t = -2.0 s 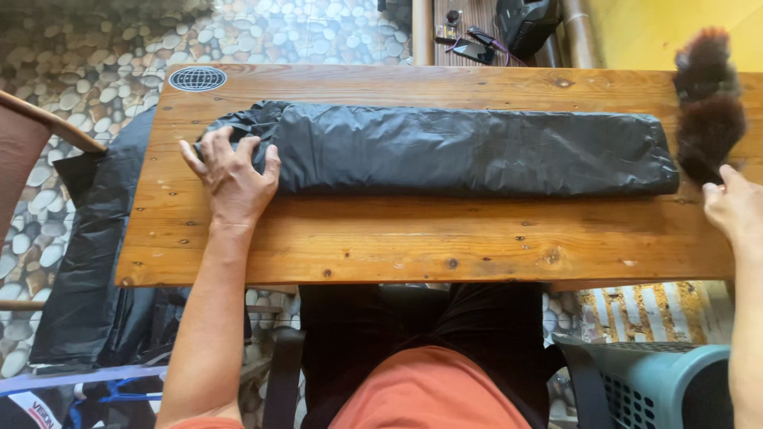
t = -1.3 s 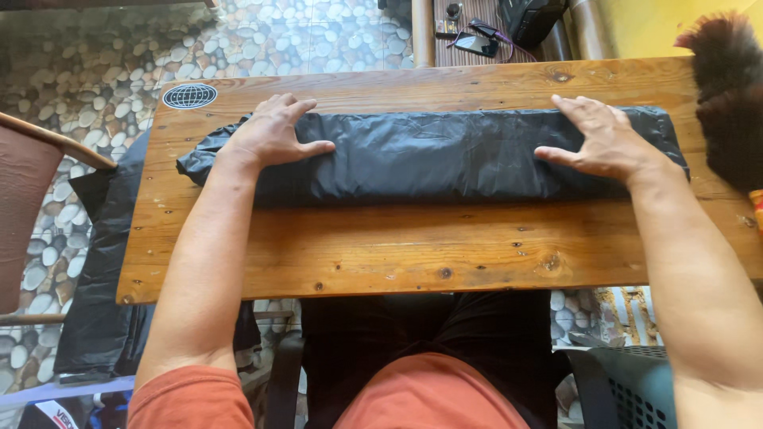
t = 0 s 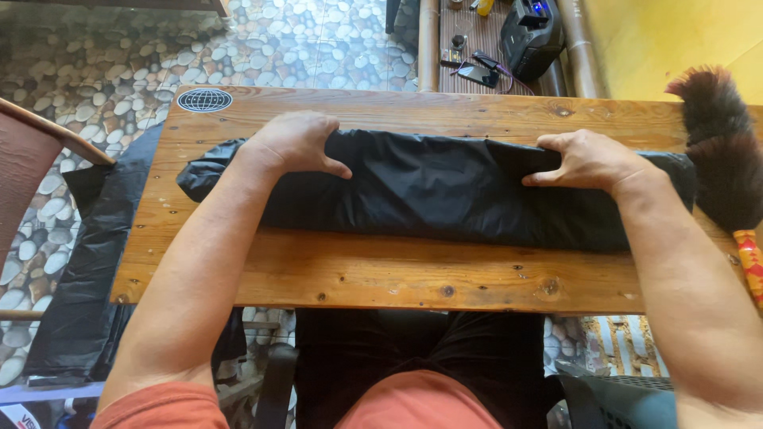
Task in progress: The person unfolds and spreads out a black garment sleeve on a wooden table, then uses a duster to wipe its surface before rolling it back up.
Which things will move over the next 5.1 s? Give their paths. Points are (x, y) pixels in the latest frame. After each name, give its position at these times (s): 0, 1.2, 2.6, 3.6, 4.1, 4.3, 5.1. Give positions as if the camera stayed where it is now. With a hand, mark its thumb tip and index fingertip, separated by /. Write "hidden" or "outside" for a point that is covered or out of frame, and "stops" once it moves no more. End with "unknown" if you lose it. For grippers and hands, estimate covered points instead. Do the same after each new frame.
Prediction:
black waterproof garment: (435, 186) (435, 202) (432, 193) (426, 198) (433, 199) (449, 199) (428, 201)
feather duster: (727, 176) (727, 176) hidden (493, 221) (309, 285) (427, 226) (564, 212)
left hand: (352, 183)/(325, 149) (326, 226)/(296, 175) (311, 193)/(301, 167) (267, 184)/(265, 154) (253, 182)/(248, 154) (277, 185)/(260, 158) (296, 195)/(275, 171)
right hand: (527, 190)/(539, 156) (521, 219)/(529, 175) unknown

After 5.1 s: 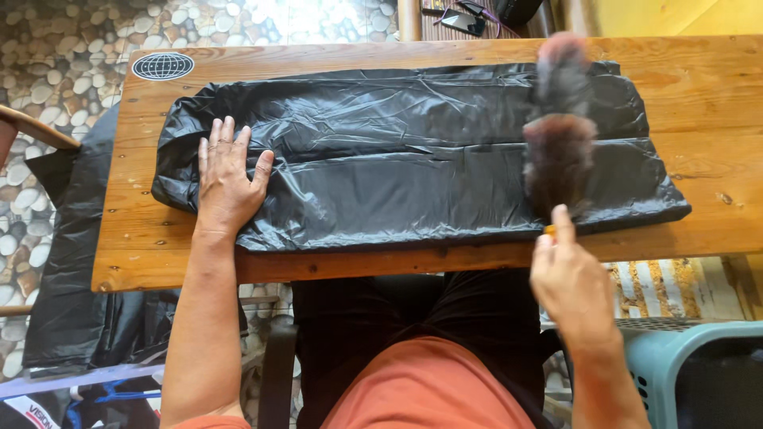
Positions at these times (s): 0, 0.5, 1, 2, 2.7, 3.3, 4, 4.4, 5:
black waterproof garment: (415, 157) (414, 157) (417, 157) (416, 172) (412, 186) (419, 111) (427, 142) (425, 142) (420, 144)
feather duster: (558, 155) (561, 143) (686, 88) (702, 102) stops
left hand: (274, 161)/(248, 136) (273, 168)/(249, 136) (273, 175)/(250, 141) (295, 140)/(268, 84) (283, 138)/(266, 122) (239, 141)/(249, 146) (396, 136)/(384, 102) (280, 134)/(251, 102) (368, 100)/(350, 54)
right hand: (540, 251)/(551, 227) (569, 232)/(570, 200) (697, 158)/(712, 146) (549, 127)/(568, 71) (555, 124)/(582, 124) (644, 144)/(639, 146) (408, 147)/(409, 113) (572, 113)/(589, 93) (412, 110)/(410, 69)

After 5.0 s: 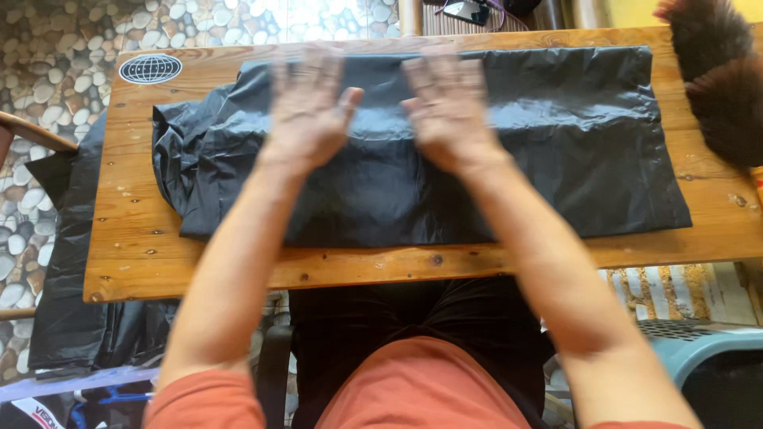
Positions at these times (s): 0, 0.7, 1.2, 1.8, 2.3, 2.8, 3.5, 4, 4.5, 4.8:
black waterproof garment: (417, 148) (422, 150) (429, 154) (426, 149) (430, 150) (436, 151) (440, 150) (434, 154) (424, 153) (421, 155)
feather duster: (727, 105) (727, 105) (727, 105) (505, 164) (241, 235) (238, 255) (388, 209) (597, 165) (746, 104) outside
left hand: (361, 103)/(342, 56) (280, 115)/(253, 86) (253, 118)/(222, 86) (227, 156)/(198, 131) (218, 164)/(205, 138) (210, 174)/(196, 129) (213, 162)/(193, 132) (214, 166)/(195, 135) (216, 159)/(175, 134) (217, 151)/(172, 132)
right hand: (408, 112)/(406, 69) (562, 91)/(581, 63) unknown

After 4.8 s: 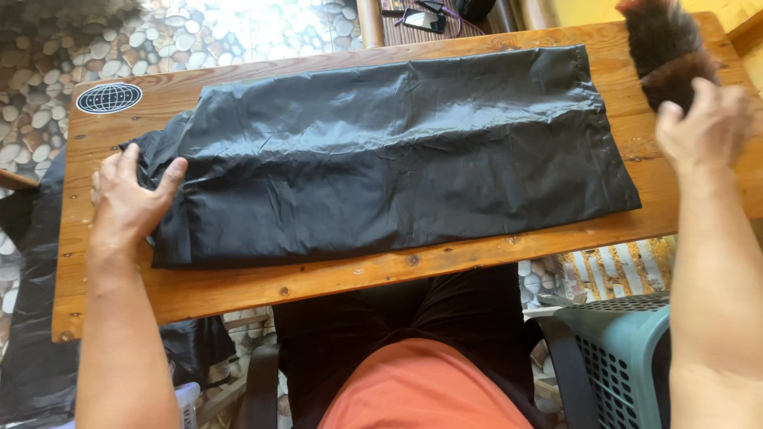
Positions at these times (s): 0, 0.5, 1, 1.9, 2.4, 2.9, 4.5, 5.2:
black waterproof garment: (387, 157) (400, 156) (402, 162) (415, 169) (363, 67) (409, 151) (397, 154) (400, 152)
feather duster: (680, 79) (611, 98) (611, 98) (611, 98) (611, 98) (611, 98) (650, 103) (385, 173)
left hand: (181, 169)/(132, 154) (208, 162)/(196, 163) (185, 150)/(187, 140) (192, 174)/(192, 152) (118, 106)/(95, 71) (197, 225)/(211, 216) (234, 158)/(212, 136) (215, 155)/(214, 134)
right hand: (673, 110)/(700, 87) (570, 103)/(581, 115) (586, 112)/(578, 113) (600, 126)/(602, 107) unknown

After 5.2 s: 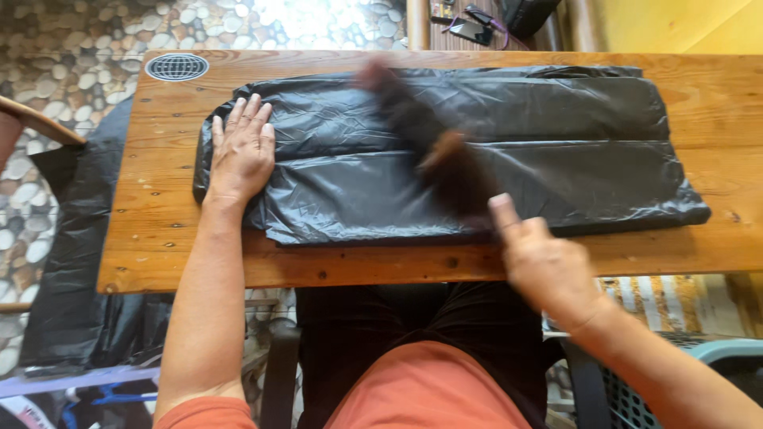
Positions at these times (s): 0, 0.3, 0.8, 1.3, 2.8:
feather duster: (453, 169) (506, 162) (701, 137) (739, 128) (736, 102)
left hand: (270, 134)/(271, 114) (274, 135)/(272, 112) (276, 137)/(273, 113) (299, 192)/(307, 161) (259, 169)/(253, 175)
right hand: (520, 254)/(502, 208) (542, 260)/(530, 215) (705, 205)/(708, 177) (712, 205)/(720, 151) (670, 159)/(670, 148)

